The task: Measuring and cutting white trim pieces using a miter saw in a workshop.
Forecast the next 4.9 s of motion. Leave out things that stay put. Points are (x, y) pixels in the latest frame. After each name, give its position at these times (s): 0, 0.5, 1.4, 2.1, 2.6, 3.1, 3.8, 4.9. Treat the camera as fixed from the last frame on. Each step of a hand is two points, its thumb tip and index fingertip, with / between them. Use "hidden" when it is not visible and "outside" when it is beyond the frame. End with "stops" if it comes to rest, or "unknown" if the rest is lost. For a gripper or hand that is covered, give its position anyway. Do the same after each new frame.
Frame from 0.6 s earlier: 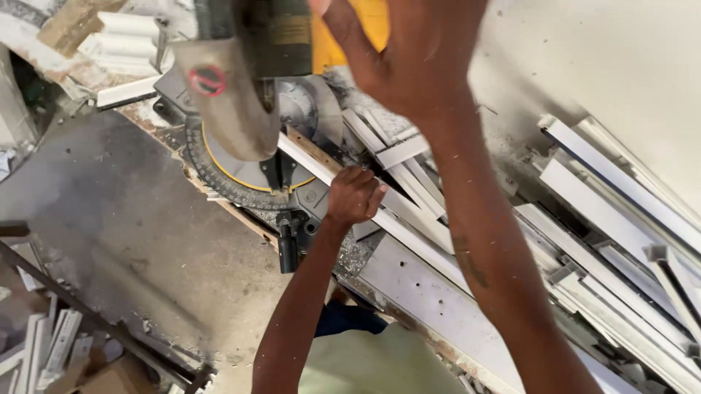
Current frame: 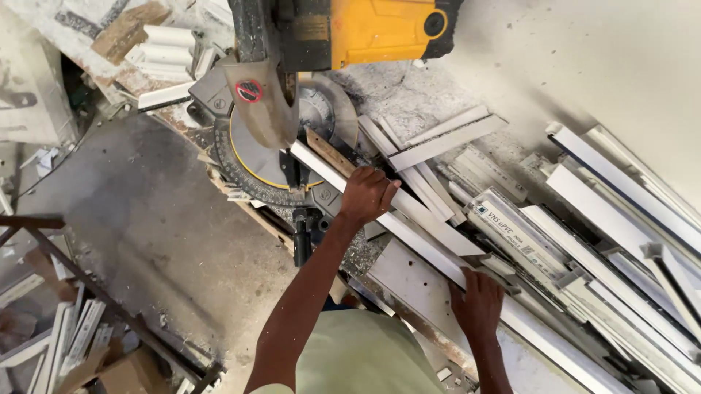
long white trim strip: (449, 266) (425, 269) (371, 264) (371, 261) (327, 285) (320, 271) outside (450, 389)
left hand: (397, 184)/(385, 193) (364, 234)/(356, 225) (231, 181)/(241, 183) (312, 245)/(333, 244) (257, 248)/(295, 260) (189, 199)/(224, 199) (342, 163)/(360, 198) (263, 173)/(289, 194)
right hand: (453, 284)/(468, 268) (448, 294)/(469, 287) (436, 320)/(451, 310) (408, 297)/(426, 286) unknown

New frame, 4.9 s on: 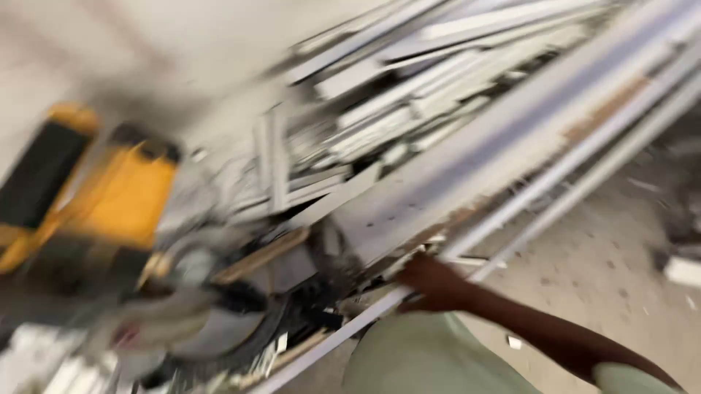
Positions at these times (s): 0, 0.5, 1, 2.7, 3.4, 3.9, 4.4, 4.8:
long white trim strip: (400, 293) (196, 385) (196, 335) (165, 179) stops
left hand: (119, 389)/(168, 361) outside (139, 379)/(144, 370) outside outside outside outside outside

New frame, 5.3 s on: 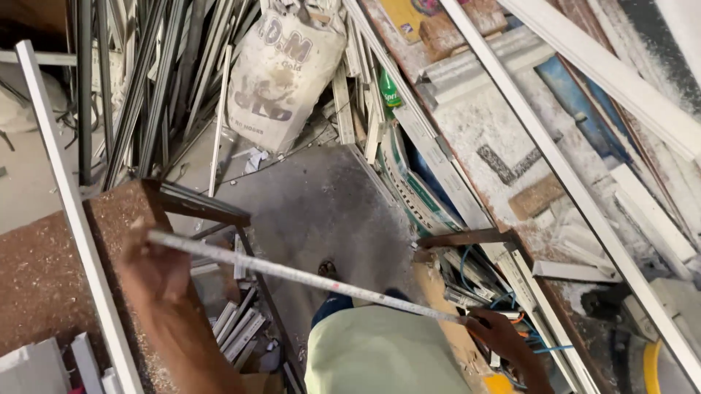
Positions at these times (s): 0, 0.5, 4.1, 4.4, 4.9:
white and orange tape measure: (478, 322) (456, 191) (592, 164) (600, 181) (584, 195)
left hand: (150, 219)/(156, 236) (380, 119)/(390, 121) unknown
right hand: (463, 326)/(471, 333) (452, 228)/(455, 239) (553, 185)/(559, 197) (562, 183)/(566, 197) (565, 184)/(569, 199)

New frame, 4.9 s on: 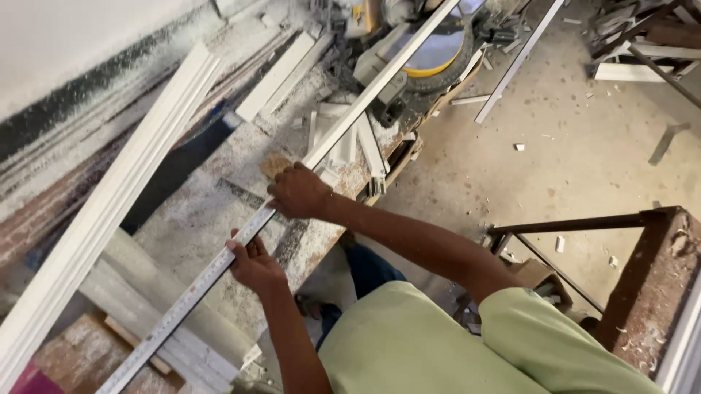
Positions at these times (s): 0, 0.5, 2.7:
white and orange tape measure: (283, 198) (428, 82) (450, 65)
left hand: (228, 244)/(234, 233) (223, 279)/(223, 270) unknown
right hand: (269, 209)/(283, 196) (412, 89)/(420, 84) (438, 66)/(447, 61)

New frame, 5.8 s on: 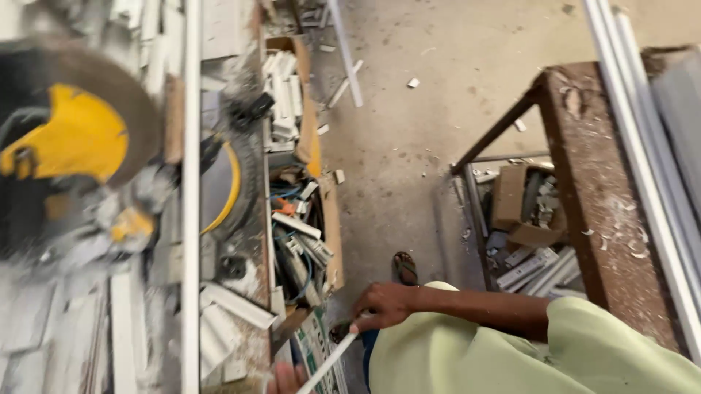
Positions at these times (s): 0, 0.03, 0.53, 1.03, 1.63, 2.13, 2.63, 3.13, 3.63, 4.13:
long white trim strip: (192, 186) (192, 186) (192, 186) (192, 186) (192, 186) (267, 116) (268, 121) (259, 120) (254, 127) (263, 133)
white and orange tape measure: (366, 320) (372, 309) (616, 151) hidden hidden hidden hidden hidden hidden hidden
right hand: (357, 334)/(362, 324) (365, 321)/(369, 315) (603, 137)/(609, 143) (556, 79)/(561, 75) (273, 34)/(256, 18) (259, 30)/(247, 24) (261, 27)/(250, 19) (259, 25)/(249, 16) (253, 26)/(243, 15) (247, 25)/(238, 13)

